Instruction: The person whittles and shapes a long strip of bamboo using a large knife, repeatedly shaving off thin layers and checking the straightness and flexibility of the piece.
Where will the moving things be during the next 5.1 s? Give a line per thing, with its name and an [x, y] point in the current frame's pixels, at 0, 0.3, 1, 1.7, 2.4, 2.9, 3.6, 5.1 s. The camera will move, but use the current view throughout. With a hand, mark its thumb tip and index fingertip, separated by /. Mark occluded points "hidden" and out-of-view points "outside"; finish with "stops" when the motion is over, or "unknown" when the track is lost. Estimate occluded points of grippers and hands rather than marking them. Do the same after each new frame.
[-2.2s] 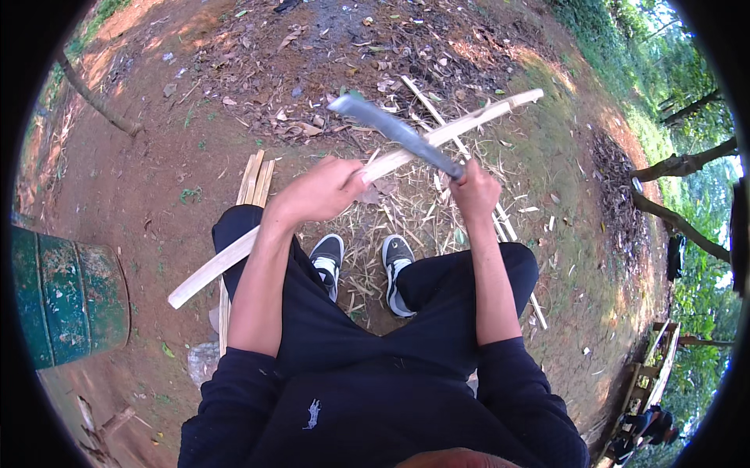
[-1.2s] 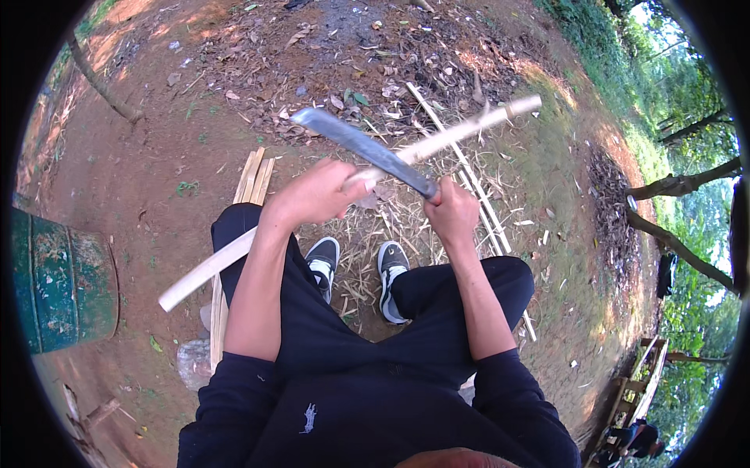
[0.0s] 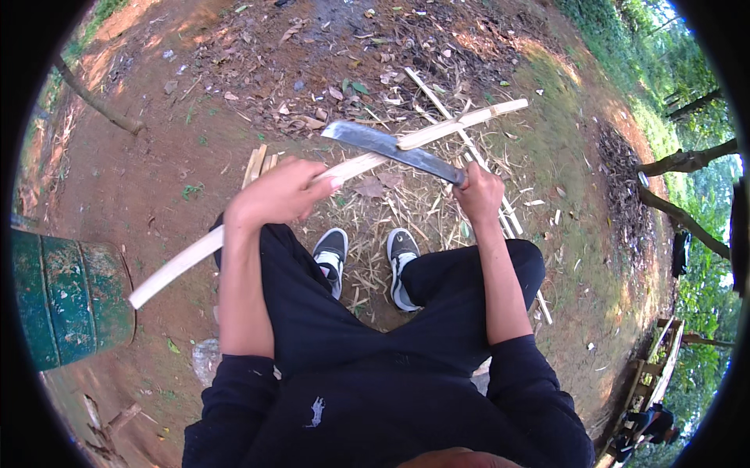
large knife with wooden handle: [410, 156] [383, 148] [369, 165] [392, 178] [507, 111] [385, 146] [414, 130] [500, 125]
long pale bamboo strip: [330, 178] [356, 184] [341, 199] [323, 194] [313, 162] [355, 167] [336, 164] [284, 179]
left hand: [339, 182]/[317, 197] [367, 184]/[348, 195] [353, 196]/[336, 207] [315, 200]/[302, 215] [306, 167]/[296, 189] [356, 165]/[340, 185] [342, 166]/[332, 182] [273, 188]/[267, 211]
right hand: [461, 180]/[467, 179] [453, 162]/[458, 174] [435, 188]/[441, 189] [460, 187]/[465, 190] [477, 159]/[481, 175] [448, 167]/[453, 171] [462, 164]/[466, 171] [496, 163]/[499, 170]

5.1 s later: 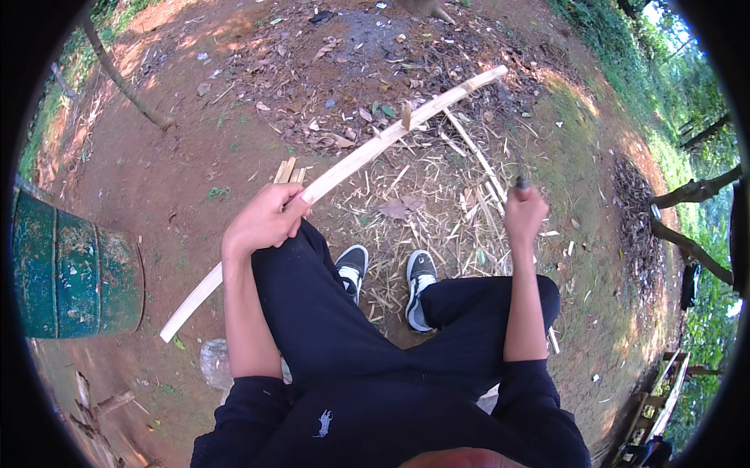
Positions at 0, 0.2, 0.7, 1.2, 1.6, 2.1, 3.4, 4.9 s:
large knife with wooden handle: [519, 152] [404, 169] [417, 225] [504, 191] [567, 164] [457, 120] [472, 141] [428, 148]
long pale bamboo strip: [319, 188] [345, 197] [384, 271] [400, 287] [374, 272] [381, 170] [323, 136] [425, 176]
left hand: [308, 196]/[299, 218] [340, 204]/[325, 225] [364, 294]/[344, 314] [377, 314]/[361, 332] [350, 305]/[339, 323] [384, 154]/[384, 182] [426, 163]/[428, 161] [437, 172]/[435, 188]
right hand: [514, 189]/[516, 195] [465, 205]/[470, 205] [481, 237]/[486, 235] [552, 213]/[555, 213] [566, 207]/[567, 216] [479, 171]/[485, 181] [462, 176]/[462, 193] [467, 195]/[474, 195]

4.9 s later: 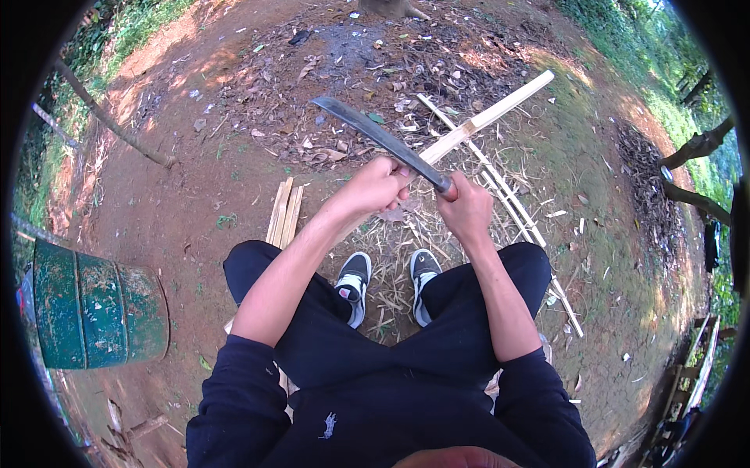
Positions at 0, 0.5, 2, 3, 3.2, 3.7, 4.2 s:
large knife with wooden handle: [398, 149] [404, 149] [366, 206] [371, 206] [391, 181] [549, 119] [444, 129]
long pale bamboo strip: [396, 177] [407, 193] [375, 223] [382, 228] [383, 232] stops
left hand: [408, 171]/[409, 187] [413, 182]/[426, 185] [384, 242]/[409, 183] [395, 248]/[415, 194] [399, 242]/[416, 193] [389, 250]/[414, 204] [394, 214]/[413, 215]
right hand: [445, 188]/[452, 188] [456, 189]/[463, 186] [420, 217]/[424, 213] [433, 209]/[436, 204] [452, 191]/[454, 187] [539, 162]/[540, 174] [433, 175]/[444, 196]

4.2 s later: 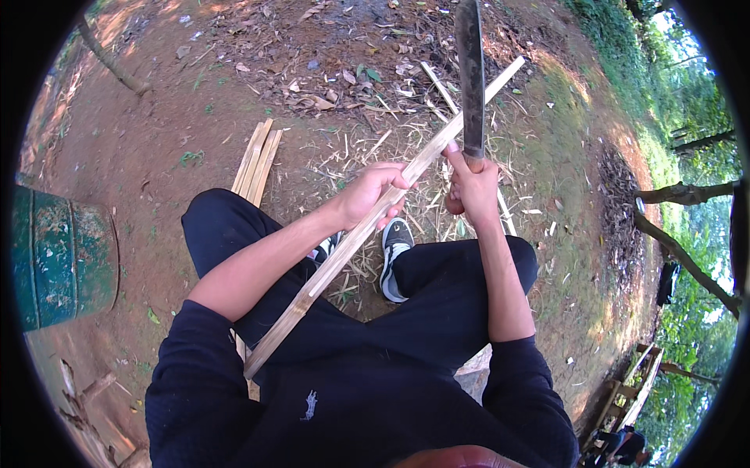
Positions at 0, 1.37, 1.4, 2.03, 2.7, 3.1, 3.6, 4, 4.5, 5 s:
large knife with wooden handle: [473, 105] [445, 128] [445, 129] [469, 123] [468, 125] [486, 121] [495, 114] [505, 112] [514, 118] [467, 124]
long pale bamboo strip: [389, 199] [390, 162] [389, 163] [397, 164] [388, 167] [387, 169] [406, 159] [410, 156] [416, 157] [393, 182]
left hand: [402, 179]/[421, 185] [406, 182]/[394, 187] [405, 182]/[394, 187] [409, 181]/[398, 188] [404, 182]/[393, 185] [400, 177]/[397, 142] [404, 179]/[427, 166] [426, 177]/[426, 182] [424, 181]/[422, 188] [427, 209]/[403, 208]
right hand: [449, 148]/[455, 172] [447, 181]/[451, 182] [446, 178]/[452, 180] [462, 176]/[469, 177] [457, 184]/[466, 186] [464, 167]/[475, 175] [468, 160]/[474, 172] [475, 158]/[477, 170] [481, 158]/[482, 169] [445, 145]/[446, 158]

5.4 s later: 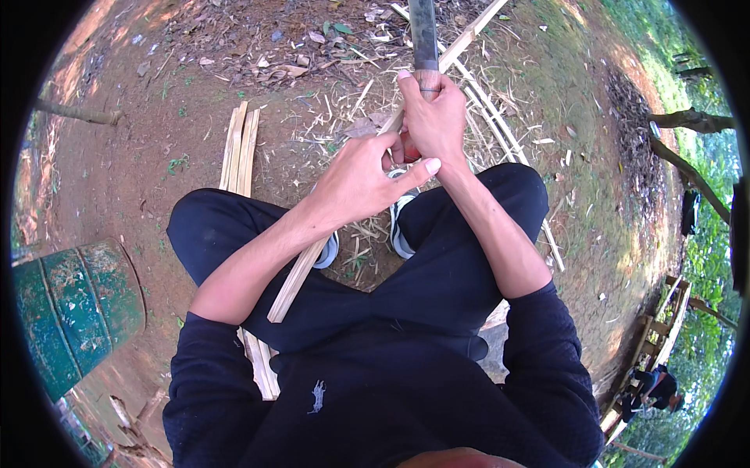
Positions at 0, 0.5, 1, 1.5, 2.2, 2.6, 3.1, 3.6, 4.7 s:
large knife with wooden handle: [425, 51] [425, 48] [428, 49] [420, 50] [418, 53] [459, 61] [474, 68] [451, 39] [467, 61]
long pale bamboo strip: [377, 142] [374, 141] [373, 143] [370, 145] [364, 149] [356, 132] [327, 123] [329, 127] [289, 79]
left hand: [437, 170]/[400, 167] [429, 172]/[398, 159] [430, 175]/[401, 159] [426, 175]/[398, 160] [416, 164]/[392, 165] [377, 128]/[376, 115] [341, 95]/[354, 101] [341, 95]/[353, 105] [272, 53]/[288, 73]
right hand: [405, 77]/[413, 94] [404, 75]/[410, 93] [404, 75]/[409, 91] [400, 78]/[407, 96] [403, 77]/[406, 95] [445, 70]/[446, 81] [463, 76]/[460, 86] [436, 70]/[443, 71] [471, 84]/[465, 89]

